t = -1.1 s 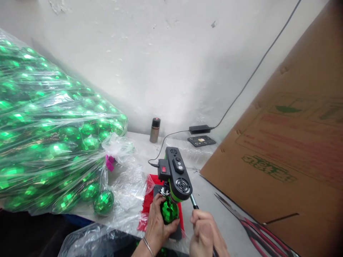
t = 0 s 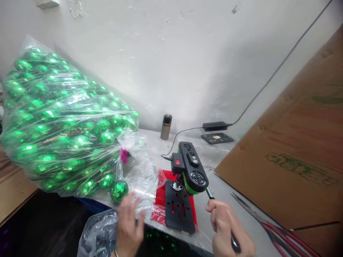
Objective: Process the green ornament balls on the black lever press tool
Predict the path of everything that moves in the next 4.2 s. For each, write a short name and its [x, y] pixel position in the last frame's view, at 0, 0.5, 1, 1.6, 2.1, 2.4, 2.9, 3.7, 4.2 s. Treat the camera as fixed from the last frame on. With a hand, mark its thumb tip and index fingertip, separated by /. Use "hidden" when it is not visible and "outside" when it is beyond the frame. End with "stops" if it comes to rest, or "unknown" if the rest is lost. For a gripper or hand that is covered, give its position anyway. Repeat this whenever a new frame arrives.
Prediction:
green faceted ornament ball: [119, 191] [131, 176] [130, 165] [134, 178] [161, 203] [170, 205] [181, 206] stops
black-handled press lever: [220, 214] [220, 214] [219, 215] [222, 216] [228, 212] [231, 211] [231, 214] [221, 218] [220, 218]
left hand: [138, 215]/[135, 202] [119, 173]/[115, 167] [134, 174]/[135, 169] [136, 179]/[131, 170] [163, 203]/[151, 189] [174, 210]/[162, 190] [185, 217]/[175, 192] stops
right hand: [216, 208]/[208, 220] [216, 208]/[208, 222] [214, 209]/[209, 225] [217, 209]/[212, 223] [221, 199]/[217, 215] [223, 197]/[219, 215] [222, 200]/[217, 214] [221, 216]/[210, 231] [220, 215]/[210, 232]

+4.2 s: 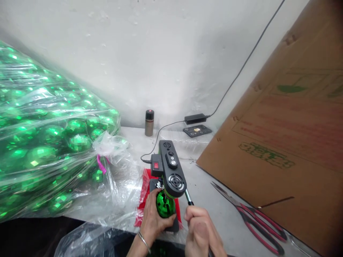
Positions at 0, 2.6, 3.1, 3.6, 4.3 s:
green faceted ornament ball: [97, 176] [100, 174] [103, 174] [139, 197] [161, 207]
left hand: [170, 214]/[160, 190] [101, 179]/[103, 171] [105, 177]/[104, 169] [136, 190]/[139, 187] [162, 214]/[152, 194]

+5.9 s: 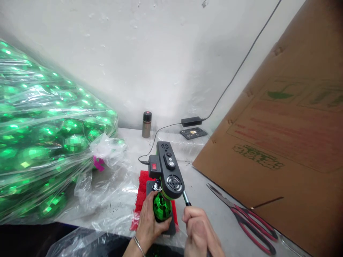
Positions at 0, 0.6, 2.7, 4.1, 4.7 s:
green faceted ornament ball: hidden hidden [123, 185] [161, 206] [161, 206]
left hand: [165, 215]/[156, 193] [165, 213]/[157, 193] [118, 183]/[123, 177] [163, 215]/[155, 193] [164, 212]/[155, 192]
right hand: [196, 218]/[187, 240] [197, 218]/[188, 240] [193, 211]/[185, 228] [195, 218]/[184, 234] [195, 221]/[182, 233]

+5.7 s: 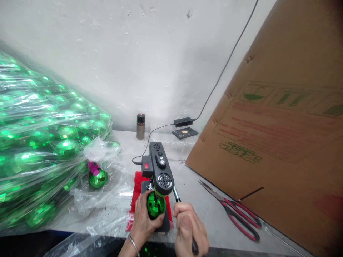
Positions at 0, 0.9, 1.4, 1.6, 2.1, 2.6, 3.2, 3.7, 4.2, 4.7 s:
green faceted ornament ball: [98, 178] [98, 178] [98, 178] [98, 178] [98, 178] [101, 176] [130, 201] [148, 204] [151, 206] [142, 202]
black-handled press lever: [184, 217] [186, 215] [185, 217] [184, 217] [184, 216] [183, 213] [187, 212] stops
right hand: [183, 216]/[174, 231] [183, 209]/[178, 230] [182, 209]/[177, 229] [181, 208]/[176, 228] [182, 208]/[178, 230] [181, 208]/[176, 226] [182, 200]/[178, 219] [182, 197]/[179, 218] [183, 200]/[177, 216] [183, 201]/[179, 221]

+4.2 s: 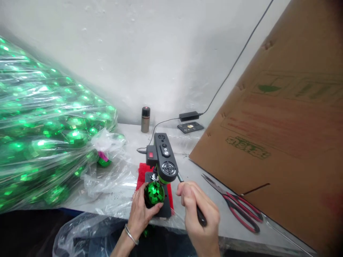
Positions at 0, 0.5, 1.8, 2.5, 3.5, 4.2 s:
green faceted ornament ball: [154, 194] [146, 190] [154, 192] [158, 193] stops
left hand: [158, 201]/[148, 184] [145, 188]/[143, 183] [158, 199]/[148, 182] [161, 202]/[152, 181] [163, 203]/[154, 181] [163, 204]/[155, 182]
right hand: [185, 188]/[180, 201] [185, 189]/[181, 206] [186, 184]/[181, 200] [187, 185]/[181, 200] [186, 190]/[182, 207] [185, 200]/[178, 214]

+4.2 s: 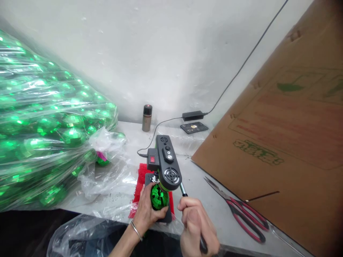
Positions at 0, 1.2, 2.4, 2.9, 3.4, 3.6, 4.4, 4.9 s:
green faceted ornament ball: [159, 197] [159, 196] [149, 233] hidden hidden hidden hidden hidden
green faceted ornament ball: [102, 159] [102, 159] [102, 159] [105, 165] [108, 170] [119, 195] [160, 200] [159, 197]
left hand: [163, 207]/[155, 184] [163, 206]/[155, 183] [152, 241]/[144, 219] [112, 154]/[111, 152] [115, 170]/[107, 160] [117, 188]/[118, 179] [161, 204]/[151, 185] [161, 206]/[152, 185]

